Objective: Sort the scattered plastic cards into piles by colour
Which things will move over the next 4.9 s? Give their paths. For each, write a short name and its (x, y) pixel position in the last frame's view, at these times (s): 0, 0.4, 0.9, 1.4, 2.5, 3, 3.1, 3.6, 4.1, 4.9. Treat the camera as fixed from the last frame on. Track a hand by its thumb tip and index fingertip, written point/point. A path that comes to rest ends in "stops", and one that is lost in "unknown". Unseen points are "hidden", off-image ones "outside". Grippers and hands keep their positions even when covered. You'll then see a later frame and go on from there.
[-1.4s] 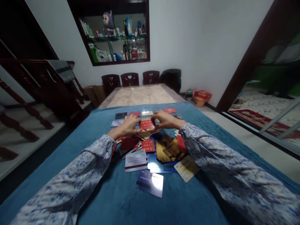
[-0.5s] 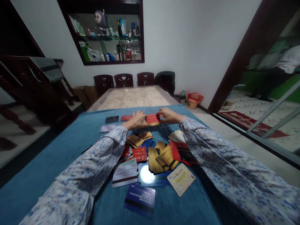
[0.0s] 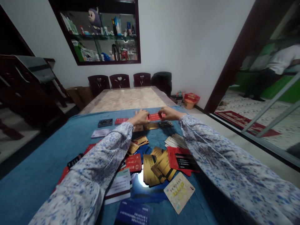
red plastic card: (155, 117) (159, 114) (160, 113) (159, 111) (152, 111) (151, 114) (151, 116) (150, 118) stops
left hand: (149, 122)/(149, 119) (155, 119)/(153, 116) (155, 116)/(154, 114) (153, 116)/(153, 113) (146, 116)/(146, 112) (145, 119)/(145, 116) (145, 119)/(145, 117) (143, 121)/(143, 121) stops
right hand: (162, 121)/(159, 117) (165, 118)/(162, 115) (165, 116)/(163, 113) (164, 116)/(162, 112) (156, 116)/(156, 112) (156, 118)/(155, 114) (156, 118)/(154, 114) (154, 121)/(153, 118) stops

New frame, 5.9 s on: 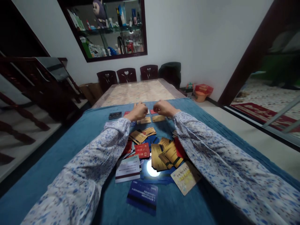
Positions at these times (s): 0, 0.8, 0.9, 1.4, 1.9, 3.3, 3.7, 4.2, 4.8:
red plastic card: (128, 147) (128, 147) (128, 147) (128, 147) (122, 147) (124, 146) (125, 145) (126, 145) (127, 143)
left hand: (145, 113)/(147, 116) (125, 130)/(127, 133) (123, 133)/(124, 135) (118, 146)/(120, 148) (117, 154)/(120, 150) (121, 152)/(124, 145) (121, 153)/(124, 143) (122, 152)/(124, 141) (122, 151)/(124, 141)
right hand: (157, 111)/(154, 113) (143, 124)/(140, 126) (142, 126)/(139, 128) (133, 137)/(132, 136) (130, 155)/(131, 146) (133, 150)/(132, 141) (133, 150)/(133, 140) (135, 147)/(133, 138) (136, 148)/(134, 138)

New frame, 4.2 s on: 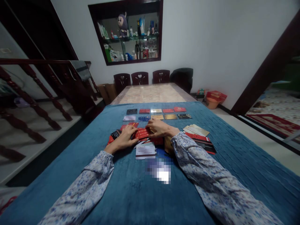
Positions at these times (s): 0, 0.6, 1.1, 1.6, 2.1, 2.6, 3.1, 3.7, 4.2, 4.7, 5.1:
red plastic card: (142, 134) (143, 133) (150, 129) (156, 124) (162, 118) (167, 111) stops
left hand: (139, 139)/(140, 131) (139, 139)/(140, 131) (144, 136)/(144, 130) (150, 130)/(150, 124) (156, 124)/(156, 119) (162, 118)/(161, 114) (163, 114)/(163, 112) stops
right hand: (149, 137)/(147, 130) (150, 138)/(148, 130) (156, 136)/(156, 129) (161, 131)/(162, 124) (168, 125)/(168, 119) (172, 117)/(173, 114) (173, 114)/(172, 111) (172, 113)/(171, 111) stops

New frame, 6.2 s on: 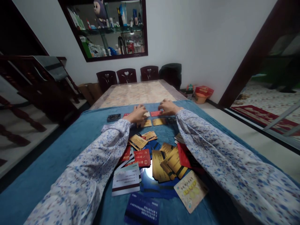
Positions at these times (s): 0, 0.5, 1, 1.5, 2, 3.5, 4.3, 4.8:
gold plastic card: (138, 141) (138, 141) (138, 141) (138, 141) (135, 142) (137, 141) (137, 137) (139, 135)
left hand: (145, 117)/(148, 115) (137, 125)/(141, 122) (124, 135)/(130, 132) (118, 141)/(122, 139) (127, 141)/(135, 140) (133, 143)/(137, 141) (130, 134)/(136, 134) (129, 135)/(135, 131)
right hand: (160, 113)/(158, 111) (155, 119)/(152, 117) (146, 130)/(144, 127) (140, 140)/(140, 138) (136, 148)/(142, 143) (144, 140)/(143, 140) (142, 132)/(142, 133) (146, 132)/(142, 128)

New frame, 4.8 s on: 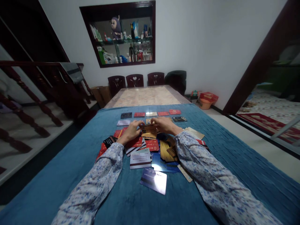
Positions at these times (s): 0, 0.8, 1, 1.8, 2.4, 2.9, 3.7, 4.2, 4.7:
gold plastic card: (149, 128) (148, 126) (148, 126) (148, 125) (148, 125) (150, 124) (152, 119) stops
left hand: (140, 129)/(145, 126) (140, 127)/(142, 124) (139, 127)/(142, 124) (141, 131)/(143, 124) (143, 131)/(143, 125) (143, 130)/(144, 124) (146, 124)/(147, 120) (147, 125)/(147, 123) unknown
right hand: (154, 127)/(151, 123) (154, 130)/(150, 122) (154, 129)/(150, 121) (155, 129)/(152, 123) (154, 130)/(154, 125) (156, 129)/(156, 126) (158, 122)/(158, 120) stops

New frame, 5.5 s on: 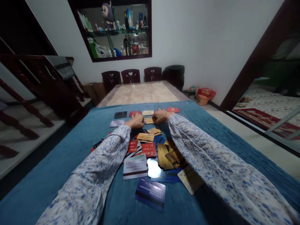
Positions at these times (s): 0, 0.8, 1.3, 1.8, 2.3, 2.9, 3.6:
left hand: (142, 125)/(143, 124) (143, 124)/(144, 121) (149, 129)/(151, 124) (160, 134)/(164, 129) (183, 147)/(186, 145) (193, 156)/(198, 151) (189, 153)/(188, 154)
right hand: (157, 123)/(155, 122) (161, 121)/(159, 119) (172, 124)/(167, 123) (186, 131)/(181, 129) (200, 142)/(195, 140) (205, 155)/(198, 148) (202, 158)/(195, 149)

